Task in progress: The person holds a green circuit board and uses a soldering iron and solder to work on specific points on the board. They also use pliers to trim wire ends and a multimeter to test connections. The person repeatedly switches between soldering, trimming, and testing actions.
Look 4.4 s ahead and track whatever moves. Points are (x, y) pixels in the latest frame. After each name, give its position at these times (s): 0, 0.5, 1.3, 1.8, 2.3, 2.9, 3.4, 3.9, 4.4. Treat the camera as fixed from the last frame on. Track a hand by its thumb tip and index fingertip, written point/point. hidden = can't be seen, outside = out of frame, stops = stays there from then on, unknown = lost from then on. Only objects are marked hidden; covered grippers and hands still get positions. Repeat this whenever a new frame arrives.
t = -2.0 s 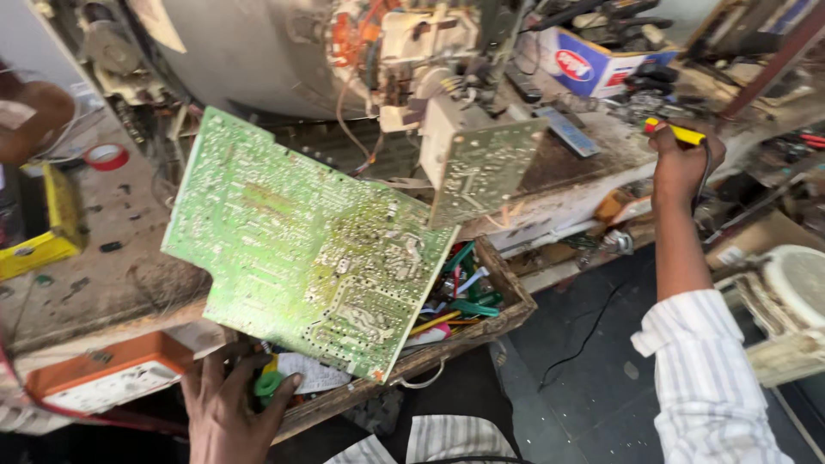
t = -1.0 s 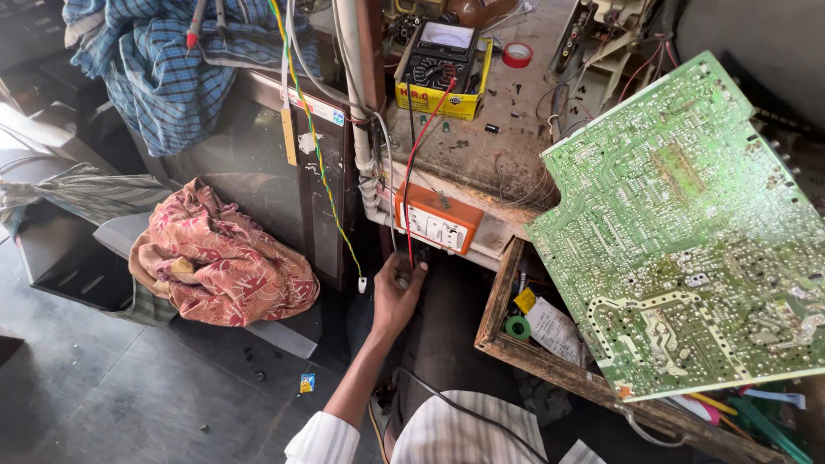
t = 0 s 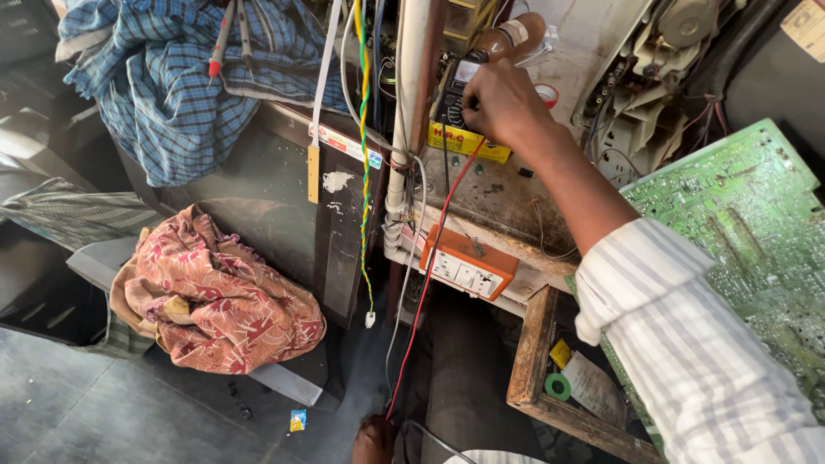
red multimeter probe: (388, 418) (395, 430) (532, 387) (799, 312) (657, 240) (794, 23) outside outside outside
black multimeter probe: hidden hidden (534, 386) outside (630, 266) (713, 7) outside stops
left hand: (403, 402)/(390, 398) (407, 424)/(398, 425) (525, 373)/(565, 395) outside (645, 253)/(667, 214) outside outside outside outside
right hand: (479, 112)/(474, 112) (473, 107)/(479, 103) (533, 432)/(541, 401) (772, 366)/(763, 339) (641, 323)/(659, 275) (813, 18)/outside (790, 1)/outside (802, 1)/outside outside

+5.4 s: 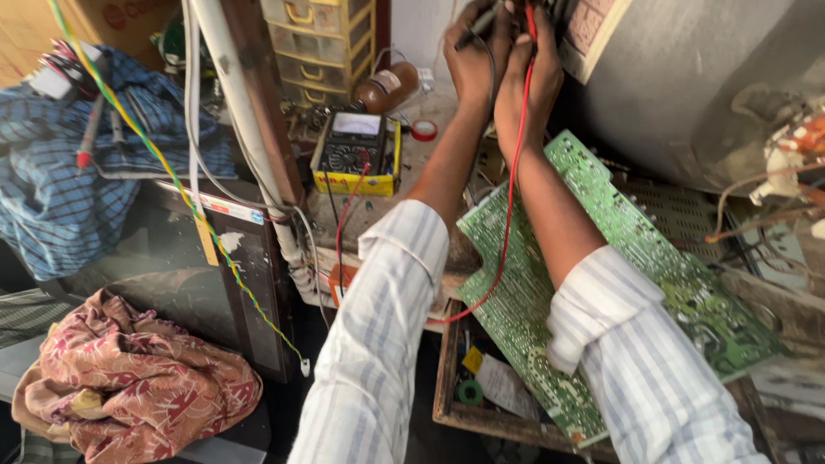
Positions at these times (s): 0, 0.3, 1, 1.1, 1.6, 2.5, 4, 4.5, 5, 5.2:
large green circuit board: (625, 251) (625, 251) (625, 251) (625, 251) (625, 251) (593, 284) (589, 292) (588, 286) stops
red multimeter probe: (530, 23) (534, 186) outside outside outside hidden hidden hidden hidden hidden
black multimeter probe: (476, 27) (421, 108) outside outside outside hidden hidden hidden hidden hidden
left hand: outside (468, 81)/(465, 82) outside outside (458, 319)/(461, 304) (444, 244)/(441, 211) (450, 239)/(440, 221) (450, 240)/(440, 221) (454, 245)/(441, 221) (459, 249)/(442, 223)
right hand: (528, 30)/outside (574, 60)/(582, 57) outside outside outside (619, 443)/(616, 438) stops

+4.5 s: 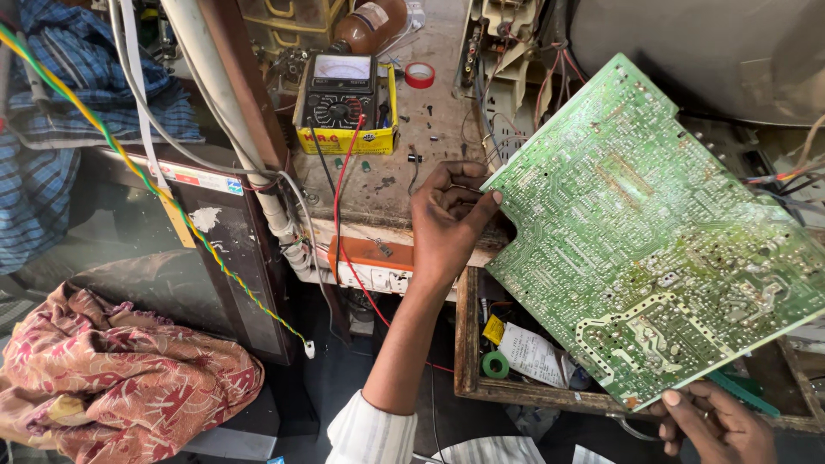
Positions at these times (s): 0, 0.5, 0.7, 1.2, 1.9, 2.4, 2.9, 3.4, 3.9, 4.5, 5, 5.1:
left hand: (498, 194)/(482, 172) (503, 200)/(484, 172) (509, 206)/(486, 174) (510, 209)/(486, 174) (510, 219)/(483, 167) (515, 213)/(483, 170) (513, 229)/(486, 168) (498, 210)/(489, 169) (508, 193)/(498, 166) (506, 194)/(498, 167) (511, 198)/(497, 167) (512, 198)/(497, 167)

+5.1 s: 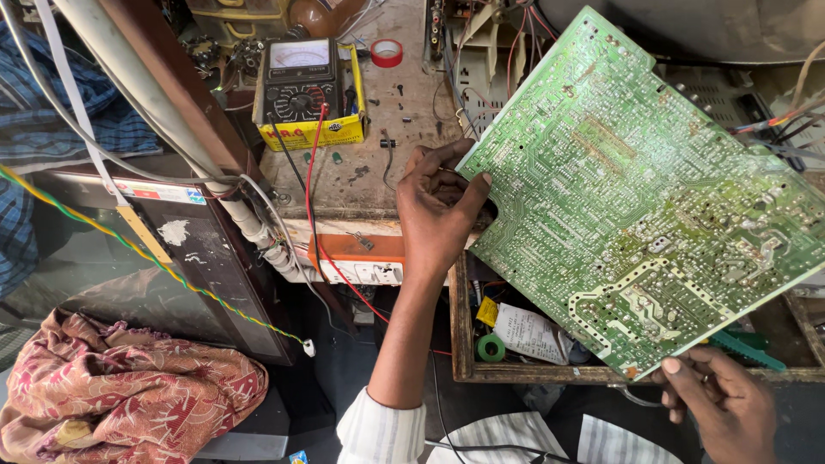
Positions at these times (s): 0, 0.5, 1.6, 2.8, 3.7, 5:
large green circuit board: (635, 205) (636, 204) (639, 206) (632, 204) (618, 210) (582, 212)
left hand: (486, 178)/(468, 146) (486, 181)/(468, 145) (497, 190)/(473, 147) (491, 209)/(470, 144) (498, 214)/(460, 157) (545, 212)/(515, 175)
right hand: (673, 364)/(668, 359) (672, 364)/(668, 362) (675, 364)/(669, 358) (674, 364)/(669, 363) (764, 380)/(740, 364) outside

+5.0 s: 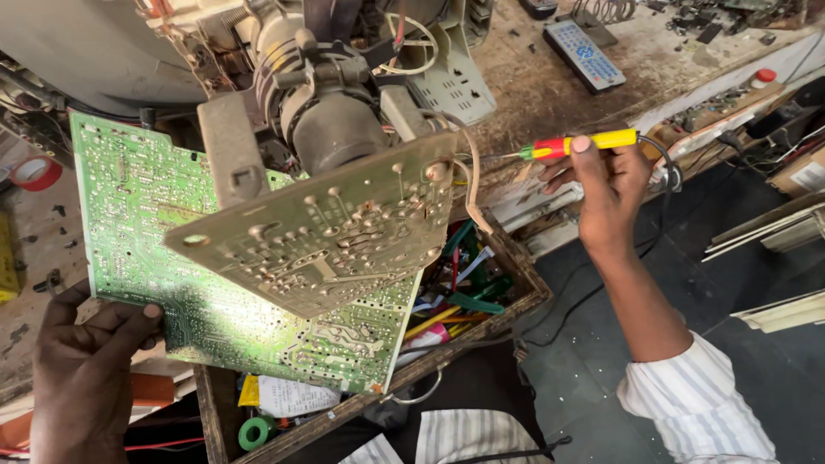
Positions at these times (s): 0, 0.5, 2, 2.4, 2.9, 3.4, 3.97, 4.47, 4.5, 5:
large green circuit board: (226, 277) (213, 296) (350, 339) (351, 337) (349, 346) (350, 354) (354, 357) (347, 360) (347, 360) (232, 248)
yellow and red soldering iron: (554, 148) (537, 147) (657, 115) (699, 118) (699, 122) (659, 135) (607, 146) (609, 148) (609, 147) (656, 142)
left hand: (145, 315)/(107, 288) (147, 316)/(103, 289) (150, 312)/(129, 292) (154, 308)/(135, 288) (151, 309)/(135, 289) (145, 319)/(132, 300) (145, 322)/(134, 304) (143, 324)/(135, 306) (146, 325)/(138, 310) (163, 305)/(116, 282)
right hand: (586, 140)/(574, 144) (558, 141)/(551, 145) (688, 113)/(673, 121) (726, 118)/(718, 120) (728, 124)/(716, 126) (689, 134)/(677, 130) (633, 143)/(627, 136) (637, 146)/(632, 138) (636, 145)/(632, 138) (643, 151)/(640, 152)

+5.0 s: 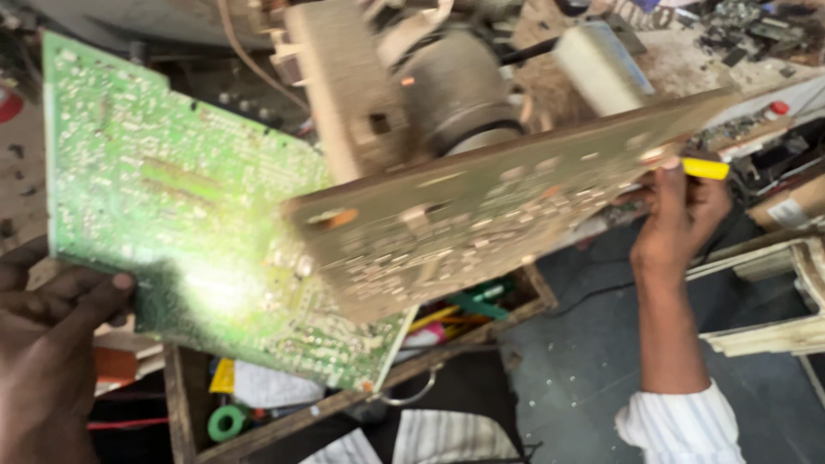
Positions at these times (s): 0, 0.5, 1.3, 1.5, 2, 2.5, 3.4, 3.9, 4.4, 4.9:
large green circuit board: (213, 226) (215, 231) outside outside outside outside outside stops
yellow and red soldering iron: (690, 166) (525, 199) (4, 303) outside (2, 307) (24, 308) (36, 298) (33, 299) (34, 295) (50, 286)
left hand: (123, 283)/(67, 251) (66, 297)/outside outside outside outside outside outside stops
right hand: (675, 174)/(670, 174) (458, 206)/(463, 191) outside/(23, 296) outside/(13, 299) outside/(18, 289) outside/(44, 287) (18, 320)/(50, 277) (11, 315)/(45, 275) (18, 316)/(44, 272) (37, 304)/(59, 261)

